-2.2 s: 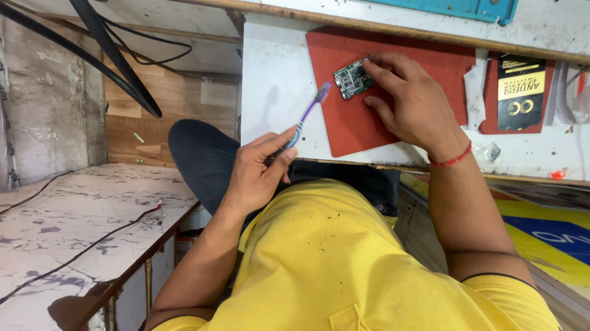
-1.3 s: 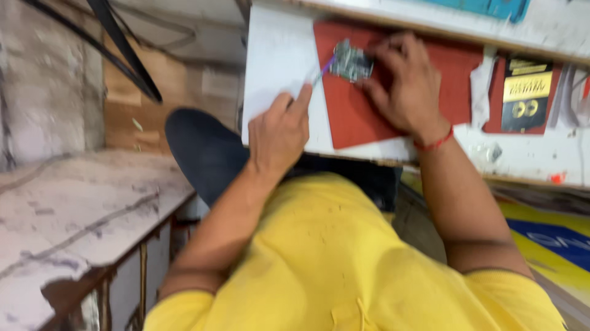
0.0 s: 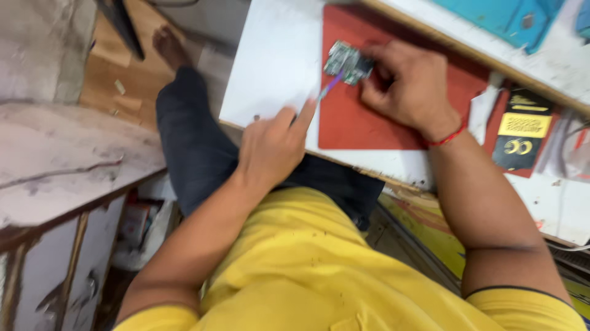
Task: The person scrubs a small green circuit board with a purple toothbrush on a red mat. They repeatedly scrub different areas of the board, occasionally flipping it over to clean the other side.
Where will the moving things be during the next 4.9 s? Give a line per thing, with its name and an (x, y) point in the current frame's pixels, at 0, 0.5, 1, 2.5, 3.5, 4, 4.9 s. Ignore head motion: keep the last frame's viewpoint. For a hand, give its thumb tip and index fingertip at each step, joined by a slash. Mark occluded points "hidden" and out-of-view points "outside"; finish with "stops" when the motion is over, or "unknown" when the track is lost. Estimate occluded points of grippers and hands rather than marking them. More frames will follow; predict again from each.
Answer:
purple toothbrush: (322, 95) (307, 65) (317, 85) (326, 78) (327, 102) (330, 97) (307, 81)
left hand: (299, 121)/(314, 97) (291, 102)/(305, 77) (290, 108)/(307, 89) (297, 104)/(314, 81) (305, 126)/(317, 98) (308, 132)/(319, 102) (285, 116)/(295, 89)
right hand: (371, 74)/(370, 49) (372, 69)/(368, 47) (368, 67)/(368, 40) (374, 66)/(372, 46) (368, 73)/(376, 52) (364, 75)/(371, 56) (358, 85)/(364, 54)

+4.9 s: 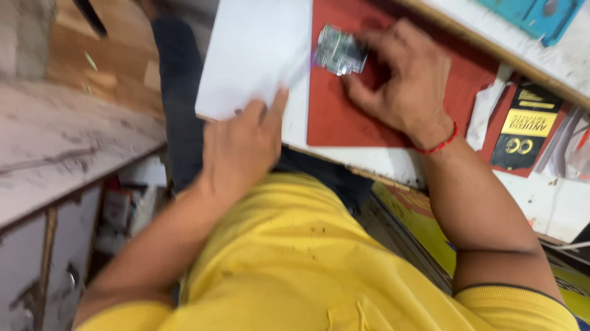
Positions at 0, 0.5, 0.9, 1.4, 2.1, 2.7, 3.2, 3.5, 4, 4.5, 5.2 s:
purple toothbrush: (299, 74) (299, 53) (306, 73) (310, 75) (306, 70) (314, 88) (447, 110) (404, 79) (354, 67) (380, 44) (352, 71)
small green circuit board: (340, 52) (351, 48) (351, 44) (346, 49) (347, 41) (344, 42) (348, 41) (356, 48) (362, 42) (359, 41) (361, 49)
left hand: (274, 113)/(286, 83) (276, 103)/(294, 75) (275, 103)/(292, 78) (279, 102)/(296, 76) (280, 101)/(295, 74) (282, 111)/(302, 85) (348, 120)/(343, 112) (351, 73)/(343, 32) (345, 78)/(341, 29) (347, 75)/(336, 30) (341, 78)/(346, 12)
right hand: (354, 78)/(364, 44) (361, 69)/(372, 42) (361, 69)/(372, 40) (358, 70)/(368, 41) (362, 66)/(370, 31) (361, 66)/(369, 30) (430, 110)/(424, 95) (405, 97)/(414, 56) (385, 101)/(368, 52) (393, 93)/(384, 48) (381, 111)/(365, 69)

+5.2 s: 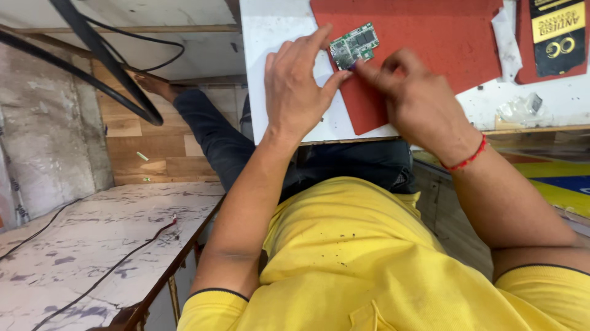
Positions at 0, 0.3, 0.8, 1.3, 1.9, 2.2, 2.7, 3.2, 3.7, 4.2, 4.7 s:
purple toothbrush: (355, 66) (367, 44) (361, 65) (364, 47) (373, 31) (369, 29) (351, 61) (349, 62) (348, 64) (353, 59) (358, 61)
small green circuit board: (354, 46) (357, 51) (352, 50) (352, 47) (355, 48) (354, 46) (355, 43) (354, 43) (358, 41) (361, 37) (367, 42)
right hand: (396, 86)/(365, 59) (396, 84)/(369, 55) (397, 79)/(369, 50) (397, 78)/(366, 45) (403, 63)/(374, 36) (398, 71)/(369, 42) (392, 78)/(360, 52) (392, 83)/(358, 57) (393, 83)/(358, 58) (398, 79)/(366, 54) (388, 91)/(360, 62)

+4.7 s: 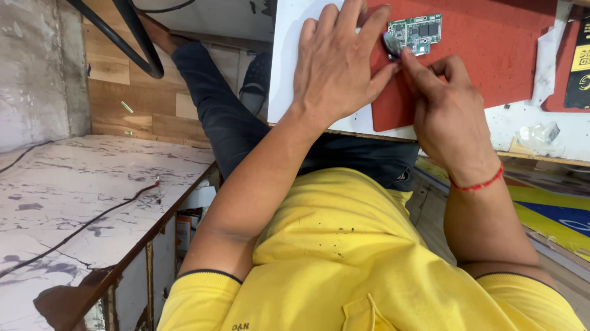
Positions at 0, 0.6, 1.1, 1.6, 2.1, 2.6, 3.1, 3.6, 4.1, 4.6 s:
purple toothbrush: (398, 53) (406, 61) (396, 42) (403, 34) (415, 20) (408, 29) (401, 38) (396, 43) (406, 49) (414, 29)
small green circuit board: (414, 35) (399, 24) (394, 26) (393, 29) (390, 34) (401, 34) (403, 27) (405, 25) (404, 28) (395, 33)
left hand: (388, 67)/(384, 11) (387, 62)/(378, 19) (384, 56)/(371, 22) (381, 57)/(370, 24) (381, 60)/(366, 26) (393, 52)/(379, 20) (392, 57)/(379, 24) (392, 57)/(381, 22) (390, 56)/(377, 21) (384, 61)/(376, 21)
right hand: (421, 92)/(401, 55) (432, 89)/(409, 52) (430, 70)/(410, 34) (435, 64)/(411, 30) (433, 57)/(412, 24) (449, 62)/(430, 37) (434, 67)/(412, 37) (442, 61)/(414, 34) (437, 97)/(413, 53) (433, 74)/(409, 37)

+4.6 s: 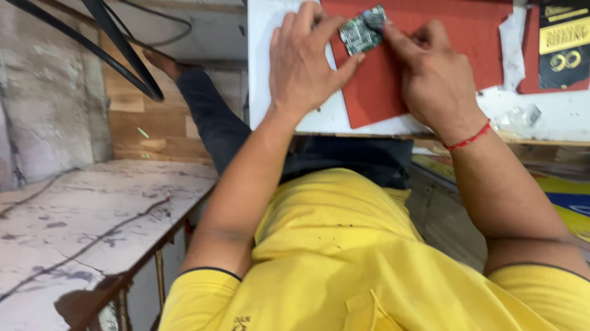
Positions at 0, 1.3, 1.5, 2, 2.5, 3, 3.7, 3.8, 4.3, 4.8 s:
purple toothbrush: (382, 26) (375, 31) (376, 23) (368, 30) (389, 29) (390, 30) (386, 32) (387, 43) (384, 29) (381, 29)
small green circuit board: (363, 31) (370, 32) (368, 33) (371, 27) (374, 21) (372, 19) (375, 25) stops
right hand: (406, 67)/(378, 34) (403, 59)/(372, 32) (405, 55)/(373, 29) (397, 66)/(368, 34) (414, 65)/(394, 24) (417, 67)/(393, 26) (403, 79)/(388, 41) (413, 69)/(398, 28) (409, 65)/(391, 23) (406, 61)/(387, 22)

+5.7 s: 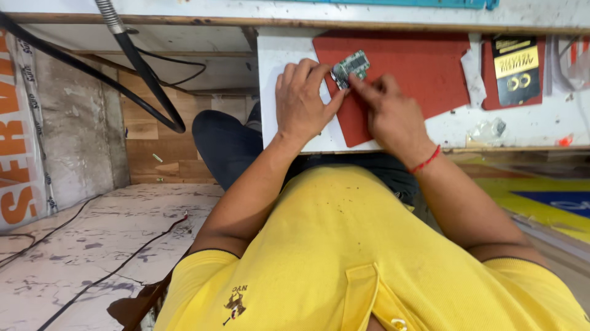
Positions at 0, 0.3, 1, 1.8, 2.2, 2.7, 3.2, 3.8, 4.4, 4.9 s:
purple toothbrush: (348, 79) (361, 69) (355, 86) (363, 56) (348, 78) (352, 64) (359, 54) (339, 83) (357, 73) (356, 68)
right hand: (378, 102)/(356, 74) (386, 92)/(366, 65) (377, 107)/(355, 79) (383, 87)/(366, 60) (384, 91)/(358, 70) (380, 82)/(358, 61) (384, 78)/(359, 62) (382, 85)/(348, 72) (380, 100)/(363, 67) (382, 94)/(359, 65)

